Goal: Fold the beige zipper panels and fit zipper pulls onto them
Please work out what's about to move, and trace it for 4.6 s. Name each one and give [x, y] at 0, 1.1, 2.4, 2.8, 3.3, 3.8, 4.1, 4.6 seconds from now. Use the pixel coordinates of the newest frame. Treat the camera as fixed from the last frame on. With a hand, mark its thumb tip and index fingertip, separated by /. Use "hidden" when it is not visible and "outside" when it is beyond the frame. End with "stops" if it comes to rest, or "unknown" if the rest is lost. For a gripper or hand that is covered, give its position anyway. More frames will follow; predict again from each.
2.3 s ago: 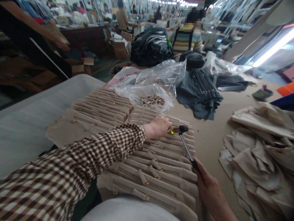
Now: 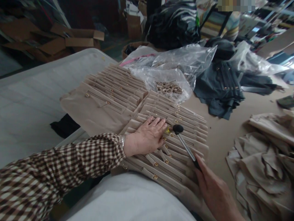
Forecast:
black and yellow mallet: [186, 147] [187, 166] [191, 144] [190, 144] [205, 161] [211, 172] [200, 168] [197, 176]
stack of folded beige zipper panels: [168, 147] [168, 147] [166, 141] [166, 143] stops
left hand: [164, 140]/[167, 126] [161, 161]/[164, 140] [166, 144]/[167, 127] [166, 143]/[167, 128] [167, 143]/[170, 128] [159, 146]/[169, 137] [158, 146]/[168, 137] [157, 159]/[163, 142]
right hand: [198, 171]/[194, 155] [195, 194]/[191, 182] [201, 169]/[198, 158] [200, 168]/[196, 156] [209, 186]/[204, 173] [209, 192]/[207, 175] [206, 195]/[203, 178] [205, 204]/[202, 185]

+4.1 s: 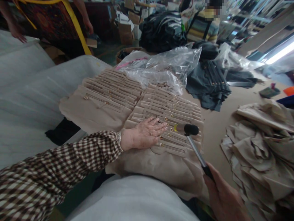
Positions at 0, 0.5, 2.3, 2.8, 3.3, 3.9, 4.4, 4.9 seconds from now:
black and yellow mallet: [198, 153] [196, 161] hidden hidden hidden [225, 144] stops
stack of folded beige zipper panels: [163, 135] [163, 135] [164, 129] [156, 118] [160, 138] [160, 146] [162, 146] [166, 142]
left hand: [158, 138]/[166, 129] [158, 149]/[162, 133] [126, 148]/[129, 140] unknown
right hand: [204, 177]/[201, 163] [204, 184]/[200, 169] [199, 123]/[201, 114] [176, 100]/[178, 104] [186, 127]/[183, 123] [189, 139]/[183, 131] [187, 132]/[182, 129] [180, 118]/[180, 120]

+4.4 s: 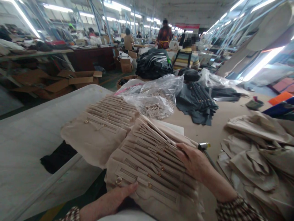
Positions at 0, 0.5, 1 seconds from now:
stack of folded beige zipper panels: [154, 166] [160, 161] [158, 157]
left hand: [137, 181]/[146, 178] [146, 173]/[148, 175] [176, 134]/[169, 134]
right hand: [177, 149]/[174, 147] [172, 135]/[173, 137] [179, 123]/[178, 126]

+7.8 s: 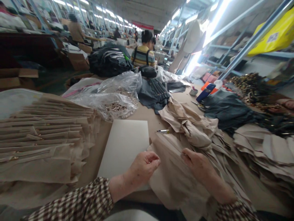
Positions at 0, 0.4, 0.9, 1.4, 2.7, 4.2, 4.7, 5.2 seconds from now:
beige zipper panel: [172, 172] [159, 161] [139, 182] [131, 171] [119, 163] [119, 133] stops
beige zipper panel: hidden hidden hidden hidden [177, 111] [129, 169] [104, 210] [92, 219]
left hand: [161, 162]/[160, 165] [157, 153]/[157, 154] [151, 155]/[157, 142] [114, 165]/[123, 162] [121, 155]/[127, 147] [152, 147]/[152, 147] [136, 168]/[139, 164] unknown
right hand: [182, 156]/[182, 160] [152, 166]/[144, 166] [152, 155]/[150, 158] [145, 152]/[146, 156] [176, 121]/[173, 121] [147, 147]/[138, 144] [157, 151]/[157, 157] [140, 167]/[138, 167]

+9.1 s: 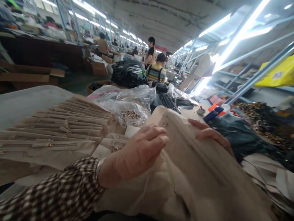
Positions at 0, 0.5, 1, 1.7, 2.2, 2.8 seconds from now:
beige zipper panel: [198, 166] [174, 190] [131, 210] [130, 185] [131, 165] [131, 165]
left hand: [162, 144]/[168, 140] [147, 166]/[148, 171] [132, 167]/[125, 171] [135, 151]/[136, 152] [137, 153]/[142, 149] [135, 153]/[142, 149]

